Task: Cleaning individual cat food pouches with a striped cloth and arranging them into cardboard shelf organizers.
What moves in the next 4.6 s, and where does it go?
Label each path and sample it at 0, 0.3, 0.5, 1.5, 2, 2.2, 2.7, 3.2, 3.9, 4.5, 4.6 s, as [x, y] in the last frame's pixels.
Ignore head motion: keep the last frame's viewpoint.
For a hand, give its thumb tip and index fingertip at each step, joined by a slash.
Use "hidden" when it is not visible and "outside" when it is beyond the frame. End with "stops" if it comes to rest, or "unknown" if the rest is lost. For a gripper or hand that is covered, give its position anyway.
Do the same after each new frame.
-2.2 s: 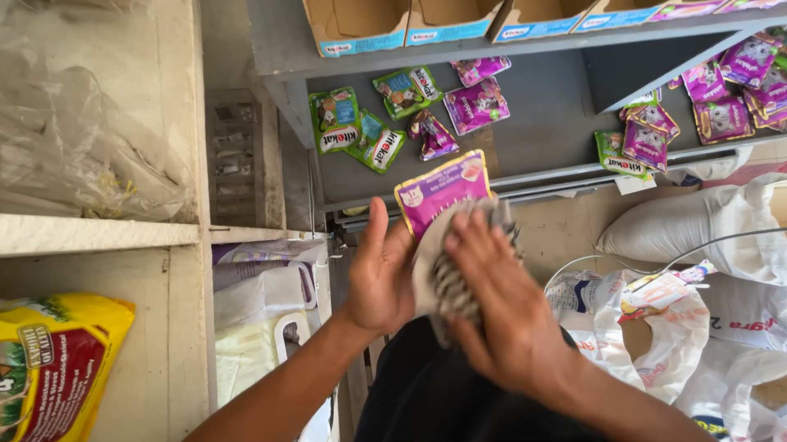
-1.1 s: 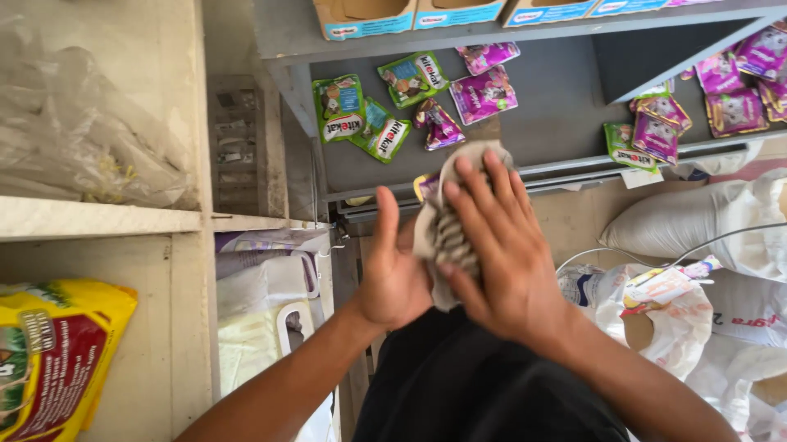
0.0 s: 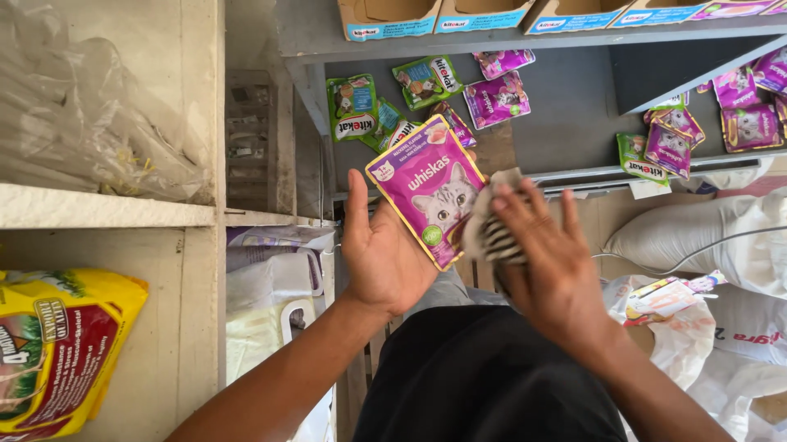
purple Whiskas pouch: [428, 192] [472, 169] [437, 174] [465, 208] [463, 202] [434, 180] [491, 153] [465, 162] [450, 181] [440, 178] [460, 166]
striped cloth: [497, 227] [451, 252] [456, 212] [527, 231] [566, 215] [464, 212] [449, 231] [453, 244] [475, 222] [474, 217] [462, 233]
left hand: [350, 176]/[441, 150] [379, 183]/[472, 183] [362, 176]/[465, 173] [431, 179]/[436, 156] [382, 177]/[481, 174] [382, 184]/[472, 175] [387, 193]/[479, 184] [392, 188]/[477, 175] [385, 193]/[478, 183] [388, 188]/[478, 176] [392, 189]/[478, 179]
right hand: [507, 262]/[498, 202] [439, 282]/[433, 230] [437, 262]/[442, 184] [494, 206]/[502, 220] [542, 288]/[573, 198] [456, 262]/[454, 193] [445, 277]/[444, 200] [452, 274]/[447, 199] [466, 263]/[468, 192] [462, 259]/[464, 184] [453, 271]/[457, 196]

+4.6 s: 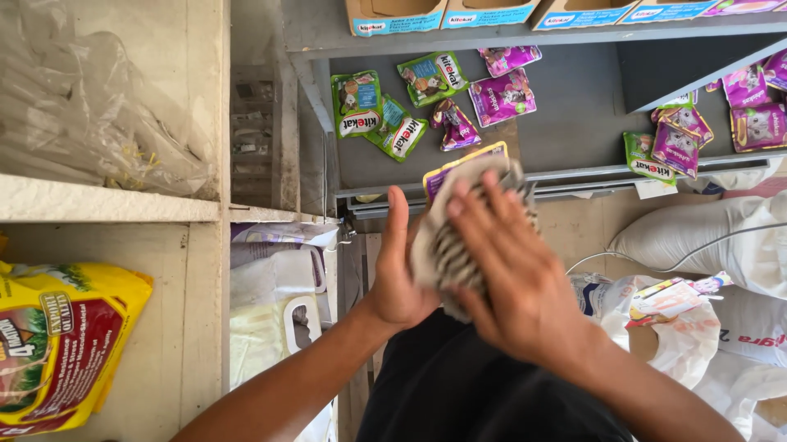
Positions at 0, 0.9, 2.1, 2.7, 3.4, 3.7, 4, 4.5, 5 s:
purple Whiskas pouch: [460, 172] [454, 170] [441, 178] [427, 184] [431, 192] [427, 192] [432, 201] [448, 180] hidden
striped cloth: [461, 239] [466, 235] [458, 261] [452, 282] [480, 262] [479, 262] [532, 223] [468, 236] [463, 221]
left hand: [391, 194]/[477, 186] [380, 187]/[471, 179] [393, 187]/[459, 155] [395, 185]/[457, 152] [401, 188]/[470, 162] [394, 185]/[462, 157] [381, 183]/[446, 155] [363, 189]/[469, 185] [375, 193]/[471, 186]
right hand: [453, 277]/[456, 203] [449, 279]/[454, 204] [447, 299]/[440, 231] [461, 319]/[447, 250] [481, 296]/[473, 239] [481, 289]/[467, 238] [538, 253]/[535, 192] [451, 279]/[457, 210] [442, 267]/[448, 195]

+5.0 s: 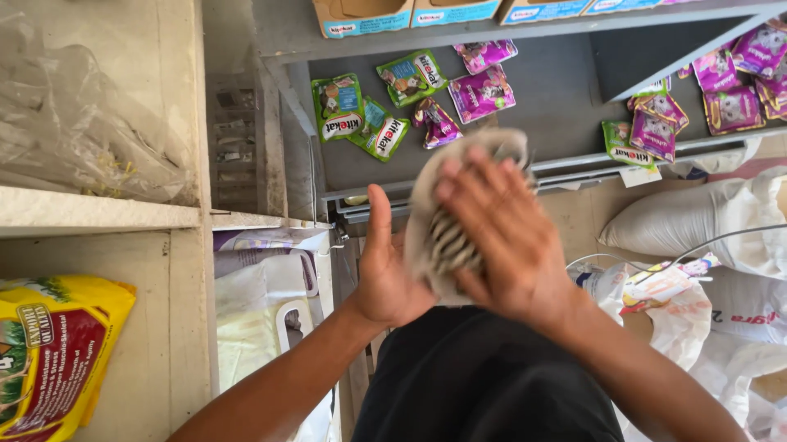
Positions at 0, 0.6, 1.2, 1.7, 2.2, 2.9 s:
purple Whiskas pouch: hidden hidden [442, 170] [467, 192] [514, 212] outside
striped cloth: [457, 219] [450, 230] [447, 240] [498, 253] [586, 241] outside
left hand: [370, 193]/[465, 184] [358, 191]/[455, 189] [351, 189]/[446, 181] [406, 196]/[422, 144] [462, 189]/[473, 162] outside
right hand: [438, 266]/[441, 193] [425, 276]/[425, 207] [425, 275]/[431, 199] [462, 235]/[472, 235] [545, 223]/[550, 238] outside

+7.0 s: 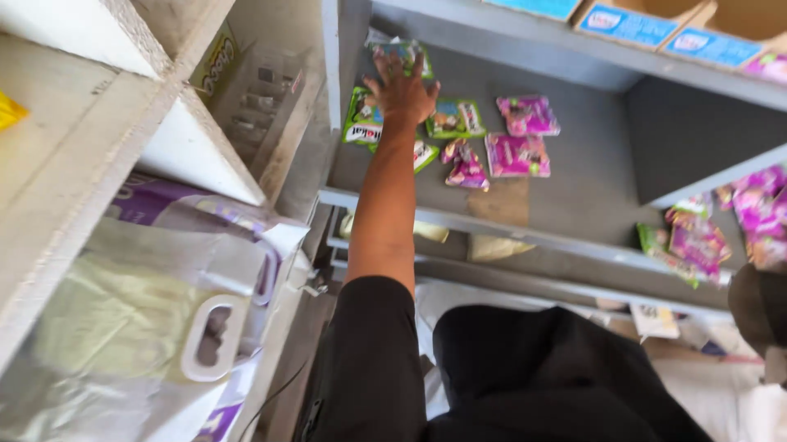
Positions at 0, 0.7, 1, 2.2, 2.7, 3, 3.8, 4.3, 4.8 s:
striped cloth: hidden [719, 242] [731, 252] [729, 283] [536, 231] [513, 228] [534, 244] [534, 265] [558, 259]
green Kitekat pouch: [455, 119] [433, 118] [435, 124] [555, 173] [508, 159] [497, 159] [554, 169] [556, 183] [532, 184]
green Kitekat pouch: [401, 59] [555, 101] stops
left hand: [433, 86]/[415, 52] [419, 119]/[417, 93] [415, 149]/[427, 129] [549, 162]/[608, 141] [468, 154]/[560, 185] [433, 162]/[539, 196] [466, 178]/[558, 207] [459, 180]/[564, 206] [464, 187]/[574, 210]

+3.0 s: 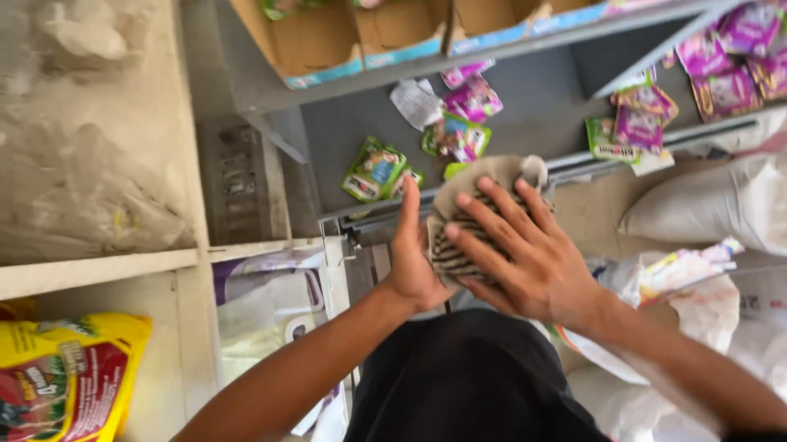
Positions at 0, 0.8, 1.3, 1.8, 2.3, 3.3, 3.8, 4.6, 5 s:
striped cloth: [480, 221] [495, 228] [499, 243] [516, 234] [505, 227] [507, 242] [514, 244] [506, 252] [518, 238]
green Kitekat pouch: [457, 173] [502, 169] [507, 179] [488, 184] [498, 184] [518, 183] [505, 187] [506, 190] [488, 198]
left hand: [406, 187]/[493, 191] [433, 192]/[508, 196] [427, 195]/[512, 194] [431, 199]/[521, 195] [438, 206]/[512, 202] [437, 192]/[524, 198] [433, 194]/[520, 198] [441, 201]/[527, 209] [450, 211]/[536, 217]
right hand: [464, 277]/[456, 224] [475, 272]/[484, 206] [488, 279]/[498, 212] [481, 271]/[514, 199] [485, 272]/[489, 207] [486, 278]/[508, 207] [494, 283]/[519, 216] [494, 284]/[507, 221] [490, 278]/[514, 211]

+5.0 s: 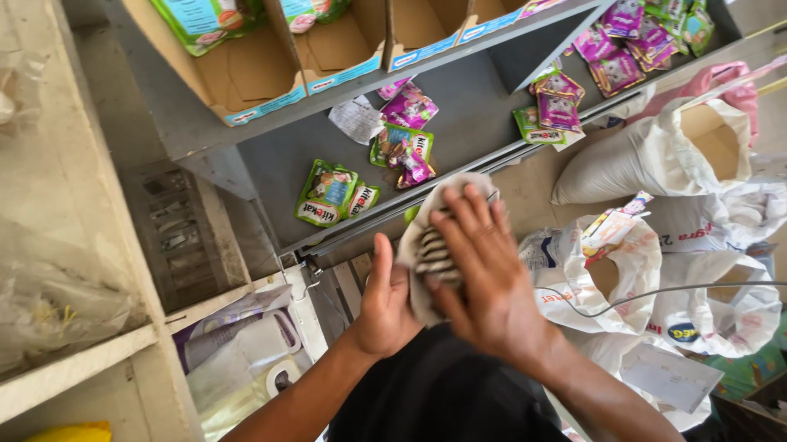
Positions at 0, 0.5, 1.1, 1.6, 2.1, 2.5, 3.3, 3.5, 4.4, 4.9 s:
striped cloth: [443, 246] [451, 245] [450, 250] [442, 256] [464, 260] [448, 264] [452, 262] [458, 247] [440, 252] [442, 266]
green Kitekat pouch: [413, 215] [414, 209] [431, 203] [454, 191] [443, 214] [450, 205] [444, 204] [435, 201] [428, 192] [429, 201]
left hand: [377, 237]/[456, 222] [377, 232]/[450, 212] [376, 232]/[454, 219] [384, 231]/[462, 217] [377, 227]/[465, 216] [384, 230]/[462, 217] [376, 226]/[455, 211] [372, 224]/[453, 211] [366, 221]/[451, 210] [355, 219]/[442, 208]
right hand: [430, 289]/[430, 222] [437, 289]/[434, 225] [441, 296]/[434, 233] [431, 295]/[428, 230] [448, 297]/[458, 229] [444, 308]/[438, 239] [445, 301]/[442, 235] [448, 292]/[442, 226] [436, 291]/[425, 226] [438, 305]/[425, 244]

